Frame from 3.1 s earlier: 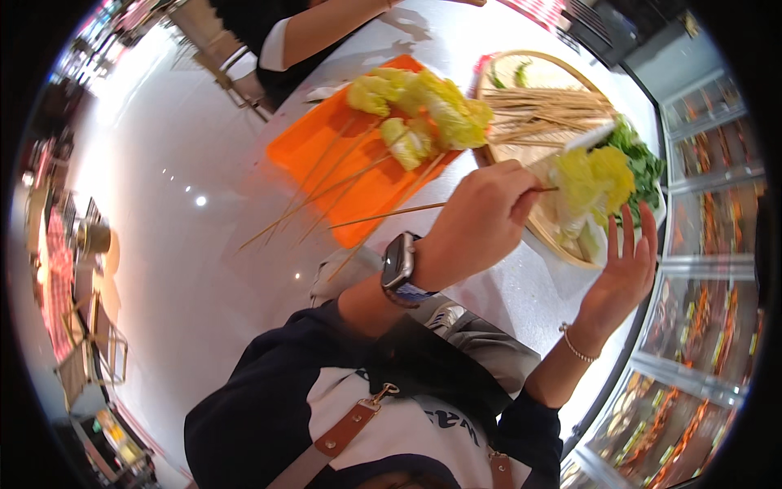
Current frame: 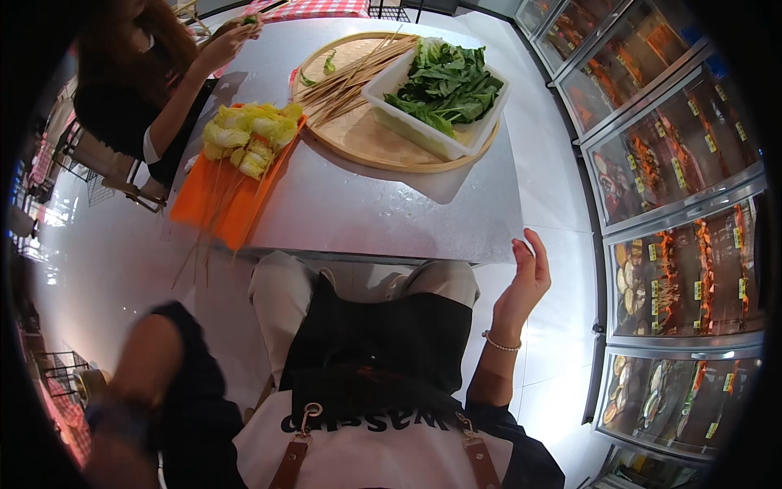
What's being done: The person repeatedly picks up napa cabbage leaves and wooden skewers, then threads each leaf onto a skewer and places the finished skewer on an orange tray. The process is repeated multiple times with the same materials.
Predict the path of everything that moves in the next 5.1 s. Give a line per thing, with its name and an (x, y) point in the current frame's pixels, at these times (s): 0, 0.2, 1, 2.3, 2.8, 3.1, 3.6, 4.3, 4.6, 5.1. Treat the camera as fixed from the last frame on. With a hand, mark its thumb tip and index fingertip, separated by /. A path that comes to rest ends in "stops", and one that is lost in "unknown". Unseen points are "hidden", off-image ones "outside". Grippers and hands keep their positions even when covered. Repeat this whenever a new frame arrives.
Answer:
right hand: (524, 249)/(525, 232) (507, 227)/(502, 213) (398, 178)/(393, 157) (497, 152)/(453, 118) (450, 136)/(438, 121) (444, 140)/(448, 120) (475, 157)/(458, 123) (474, 165)/(478, 122) (466, 157)/(463, 123) (453, 162)/(463, 132)

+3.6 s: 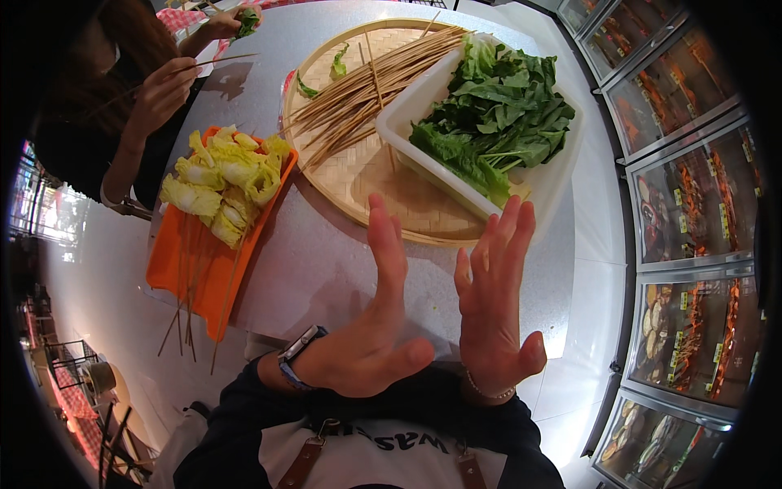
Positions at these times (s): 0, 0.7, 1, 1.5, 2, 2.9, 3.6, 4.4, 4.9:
left hand: (428, 356)/(371, 211) (411, 365)/(326, 191) (404, 340)/(343, 205) (440, 355)/(398, 238) (352, 345)/(323, 221) (248, 373)/(171, 355) (323, 410)/(155, 412) (419, 372)/(303, 224) (404, 377)/(315, 243)
right hand: (555, 354)/(528, 206) (549, 372)/(561, 216) (541, 350)/(535, 207) (516, 331)/(535, 229) (505, 371)/(538, 259) (609, 337)/(630, 274) (603, 320)/(620, 258) (528, 390)/(549, 263) (536, 358)/(519, 224)

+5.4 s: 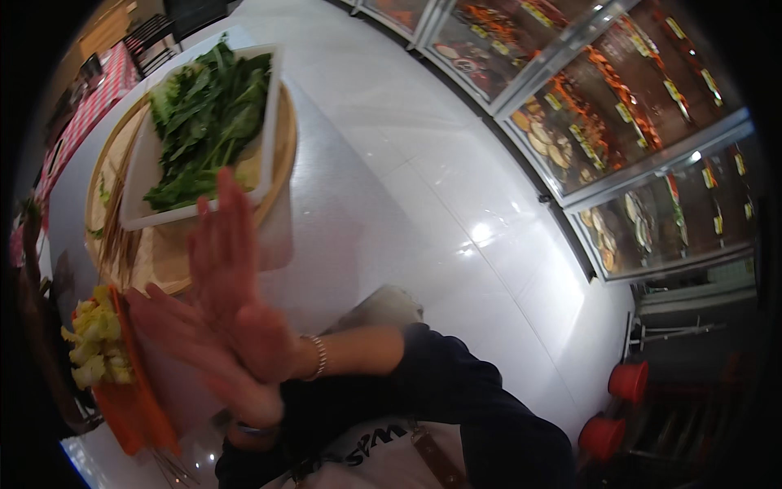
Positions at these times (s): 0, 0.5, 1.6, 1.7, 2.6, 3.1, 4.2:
left hand: (209, 363)/(141, 314) (260, 391)/(197, 328) (274, 384)/(209, 335) (284, 397)/(226, 336) (323, 387)/(278, 333) (375, 391)/(373, 329) (394, 405)/(393, 370)
right hand: (258, 323)/(235, 194) (179, 290)/(177, 224) (271, 369)/(230, 328) (278, 368)/(231, 316) (314, 344)/(271, 289) (391, 340)/(374, 265) (414, 296)/(395, 233)

